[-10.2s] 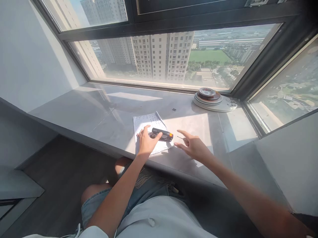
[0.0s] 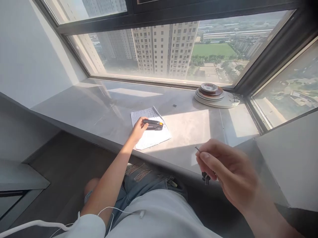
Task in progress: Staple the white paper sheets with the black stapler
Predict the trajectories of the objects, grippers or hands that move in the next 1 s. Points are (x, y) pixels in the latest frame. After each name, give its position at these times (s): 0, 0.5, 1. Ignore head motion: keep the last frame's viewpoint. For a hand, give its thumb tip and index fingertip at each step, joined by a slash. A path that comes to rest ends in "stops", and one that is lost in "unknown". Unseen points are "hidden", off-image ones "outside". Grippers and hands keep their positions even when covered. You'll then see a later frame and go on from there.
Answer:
bunch of keys with metal pin: (206, 175) (189, 176) (188, 173)
right hand: (200, 152)/(200, 162) (184, 167)/(193, 175) (185, 165)/(187, 171)

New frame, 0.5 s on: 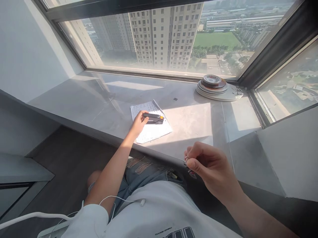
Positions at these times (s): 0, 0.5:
right hand: (186, 160)/(194, 168) (186, 158)/(189, 164)

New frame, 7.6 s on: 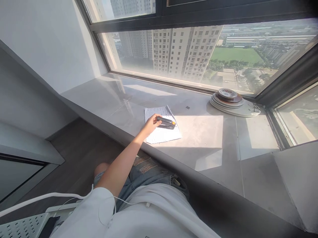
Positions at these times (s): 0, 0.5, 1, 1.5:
bunch of keys with metal pin: hidden hidden (283, 189) (244, 175)

